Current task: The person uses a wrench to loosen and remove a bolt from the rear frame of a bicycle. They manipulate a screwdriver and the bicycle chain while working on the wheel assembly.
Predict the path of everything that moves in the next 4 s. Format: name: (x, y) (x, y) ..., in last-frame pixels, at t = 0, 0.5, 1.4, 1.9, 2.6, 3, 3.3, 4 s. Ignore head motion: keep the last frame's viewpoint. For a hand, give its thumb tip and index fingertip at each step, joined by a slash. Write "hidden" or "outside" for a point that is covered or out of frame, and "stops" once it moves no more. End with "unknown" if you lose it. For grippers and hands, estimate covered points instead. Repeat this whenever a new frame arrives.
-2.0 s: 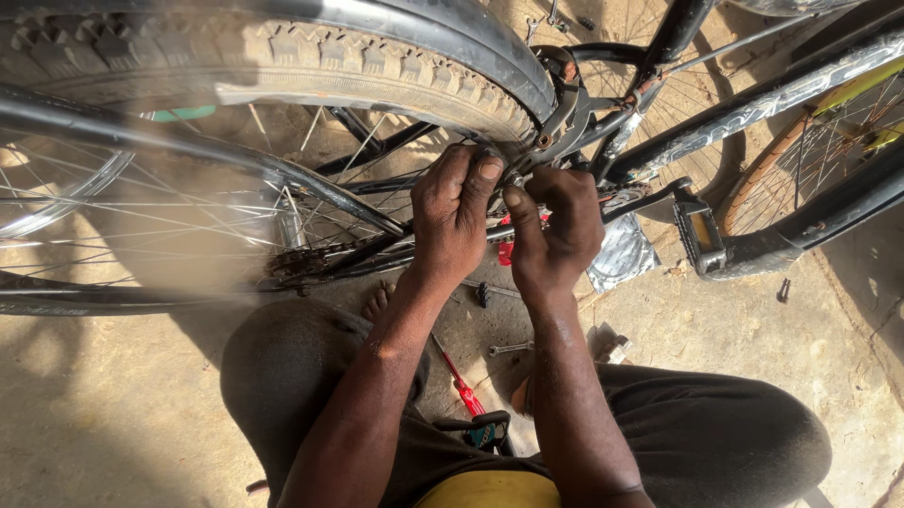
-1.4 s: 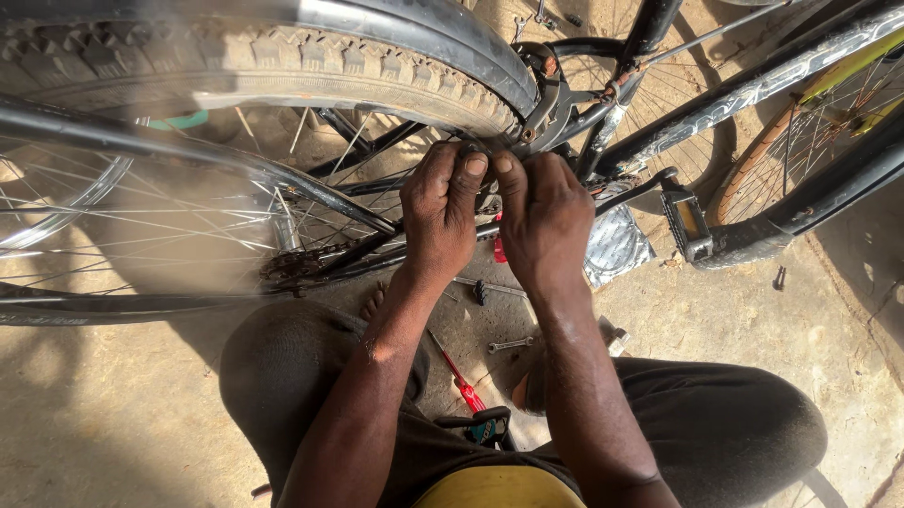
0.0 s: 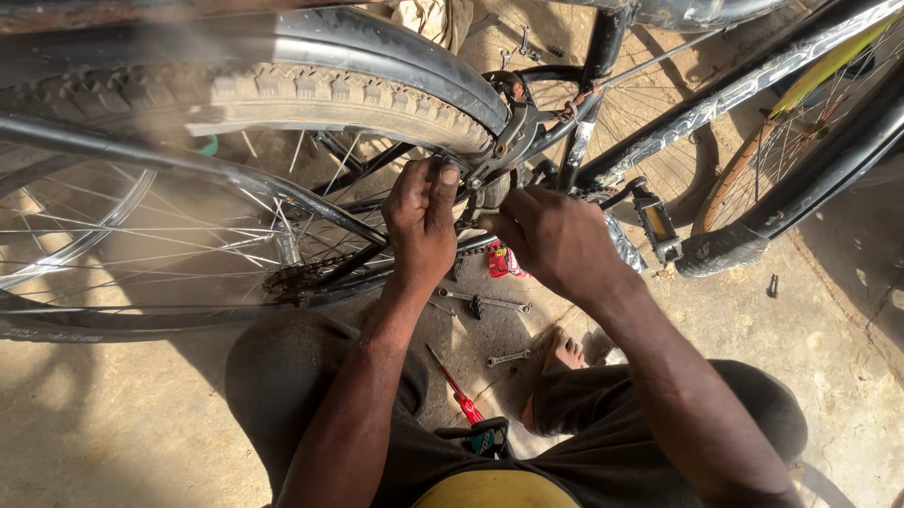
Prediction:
small silver open-ended wrench: (508, 357) (508, 357) (508, 357) (508, 357) hidden hidden hidden (468, 234)
left hand: (451, 176)/(453, 175) (483, 194)/(453, 190) (452, 175)/(456, 216) (439, 164)/(466, 206) (476, 183)/(457, 193) (464, 177)/(461, 183) (441, 155)/(458, 192) (438, 148)/(438, 192)
right hand: (495, 221)/(516, 226) (532, 301)/(527, 268) (525, 298)/(522, 279) (515, 314)/(521, 302) (496, 371)/(493, 362) (497, 358)/(481, 348) (473, 315)/(467, 317) (486, 235)/(475, 228)

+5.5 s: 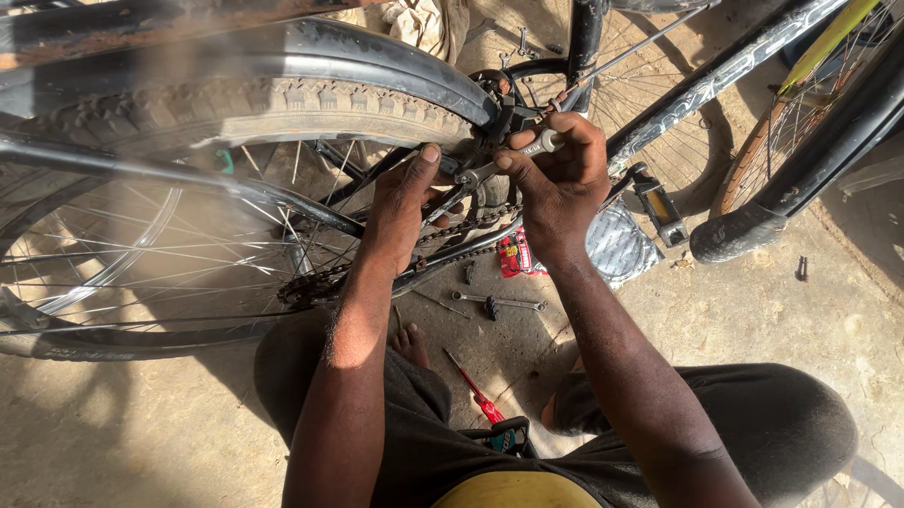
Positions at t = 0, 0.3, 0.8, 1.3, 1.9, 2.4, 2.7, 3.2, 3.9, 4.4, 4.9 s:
small silver open-ended wrench: (508, 159) (488, 188) (490, 188) (491, 188) (468, 203) (484, 274) (472, 290) (493, 253) (482, 185) stops
left hand: (429, 150)/(457, 168) (430, 152)/(456, 167) (428, 152)/(453, 176) (423, 151)/(452, 171) (420, 158)/(444, 181) (480, 185)/(457, 196) (468, 179)/(449, 197) (466, 182)/(458, 194) (419, 158)/(458, 200) stops
right hand: (508, 155)/(552, 121) (507, 188)/(527, 199) (456, 173)/(472, 167) (518, 188)/(517, 196) (489, 213)/(474, 236) (500, 275)/(500, 292) (489, 291)/(494, 300) (514, 259)/(508, 267) (496, 190)/(504, 197) (499, 188)/(501, 188) (493, 186)/(495, 183)

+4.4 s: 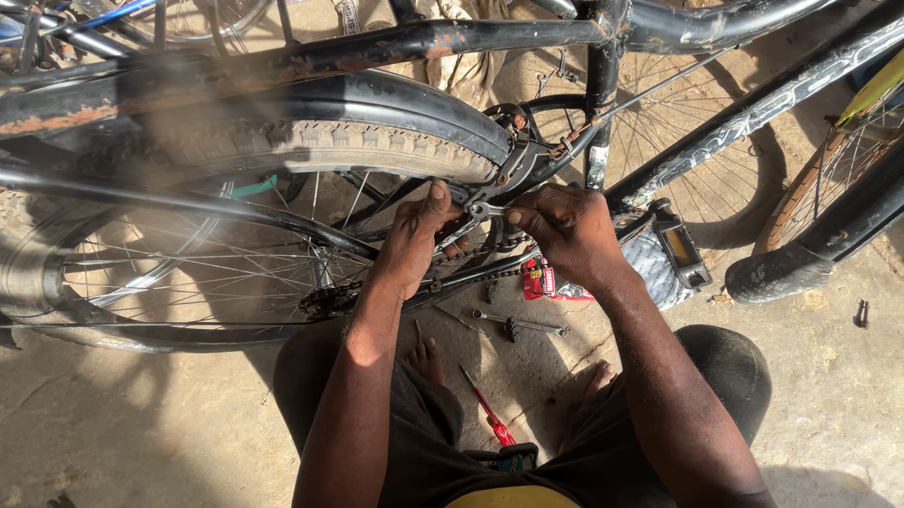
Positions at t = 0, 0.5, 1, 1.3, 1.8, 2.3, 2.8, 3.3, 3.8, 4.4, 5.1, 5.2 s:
small silver open-ended wrench: (496, 210) (494, 211) (492, 211) (492, 212) (538, 191) (578, 179) (626, 205) (674, 200) (727, 221) (774, 192) (771, 198) (820, 205)
black bicycle: (531, 172) (531, 172) (531, 172) (531, 172) (531, 172) (531, 172) (529, 181) (531, 180) (522, 192) (527, 180) stops
left hand: (436, 187)/(473, 230) (437, 189)/(470, 230) (438, 190)/(467, 231) (436, 189)/(469, 230) (475, 209)/(455, 229) (477, 210)/(455, 230) (481, 215)/(451, 233) (483, 215)/(451, 236) (481, 208)/(449, 230) (476, 213)/(449, 233) (470, 210)/(444, 239) (470, 211)/(444, 240)
right hand: (512, 217)/(516, 216) (507, 215)/(511, 211) (506, 215)/(511, 214) (505, 218)/(508, 214) (551, 200)/(552, 200) (569, 202)/(584, 203) (653, 222)/(660, 204) (692, 229)/(711, 204) (730, 235)/(726, 239) (751, 209)/(737, 208) (752, 204)/(740, 205) (786, 212)/(773, 206)

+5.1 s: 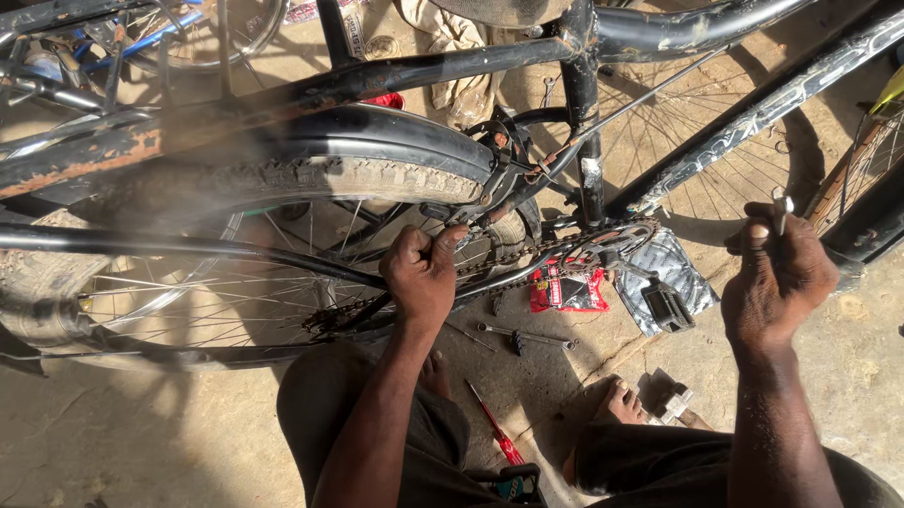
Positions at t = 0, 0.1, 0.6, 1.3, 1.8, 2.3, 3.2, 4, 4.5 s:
small silver open-ended wrench: (781, 214) (832, 227) (730, 188) (694, 155) (537, 239) (475, 246) (468, 248) (514, 147) (524, 348)
left hand: (458, 229)/(432, 260) (457, 230)/(432, 261) (454, 234)/(431, 258) (446, 240)/(436, 252) (426, 229)/(437, 256) (435, 214)/(444, 244) (435, 210)/(445, 241) (468, 224)/(458, 231) (466, 236)/(445, 237)
right hand: (758, 221)/(747, 221) (792, 234)/(779, 225) (755, 206)/(724, 213) (706, 174)/(695, 183) (566, 248)/(553, 241) (493, 247)/(499, 233) (489, 257)/(489, 253) (562, 147)/(563, 140) (525, 358)/(526, 347)

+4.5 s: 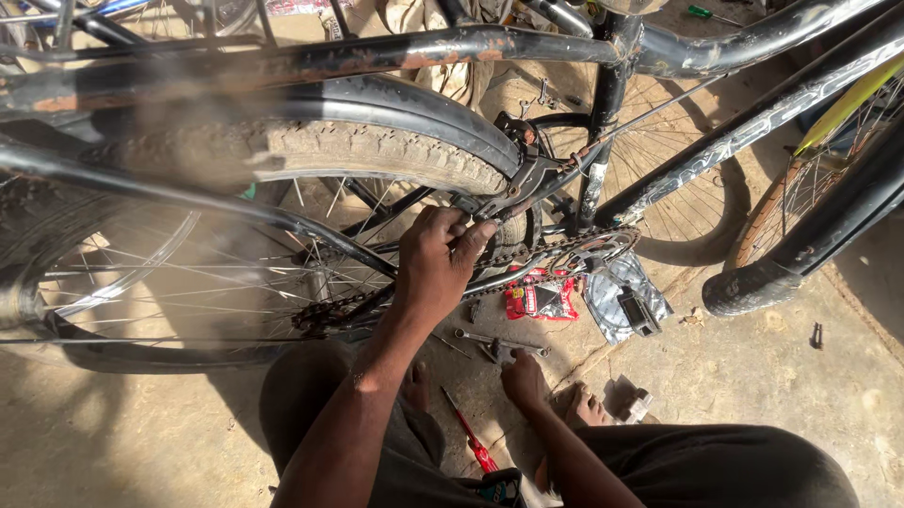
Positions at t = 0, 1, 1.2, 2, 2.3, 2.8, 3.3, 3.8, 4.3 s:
small silver open-ended wrench: (506, 356) (500, 396) stops
red-handled screwdriver: (472, 437) (498, 345) (533, 323) (536, 265) (533, 265) (522, 266) (522, 266) (518, 271) (514, 339)
black bicycle: (540, 183) (540, 194) (537, 192) (540, 189) (535, 189) (526, 195) (524, 192) (519, 190) (529, 194)
left hand: (491, 230)/(467, 232) (479, 229)/(459, 232) (465, 216)/(453, 229) (464, 216)/(458, 223) (461, 217)/(455, 225) (460, 224)/(452, 229) (463, 224)/(452, 225) (454, 221)/(446, 226) (477, 239)/(451, 235)
right hand: (506, 366)/(506, 355) (528, 391)/(515, 357) (567, 380)/(553, 329) (572, 350)/(558, 282) (581, 359)/(558, 284) (565, 356)/(557, 283) (560, 329)/(551, 290) (548, 347)/(543, 288) (550, 387)/(538, 349)

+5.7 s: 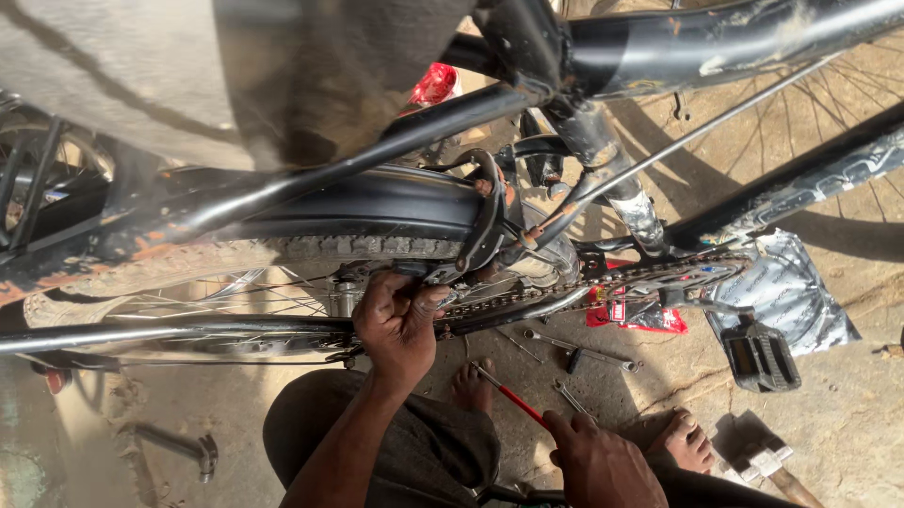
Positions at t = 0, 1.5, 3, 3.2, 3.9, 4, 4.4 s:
red-handled screwdriver: (520, 402) (492, 409) (308, 457) stops
black bicycle: (516, 237) (494, 239) (536, 231) (490, 248) (566, 236) (573, 230) (556, 240)
left hand: (440, 288)/(427, 286) (419, 287)/(430, 279) (338, 378)/(319, 353) (210, 413)/(200, 400) (201, 433)/(195, 432) (219, 429)/(207, 430) (224, 431)/(221, 424)
right hand: (557, 456)/(552, 421) (576, 460)/(561, 434) (497, 367)/(510, 346) (497, 287)/(494, 276) (626, 268)/(603, 249) (637, 259)/(614, 245) (608, 272)/(588, 260)

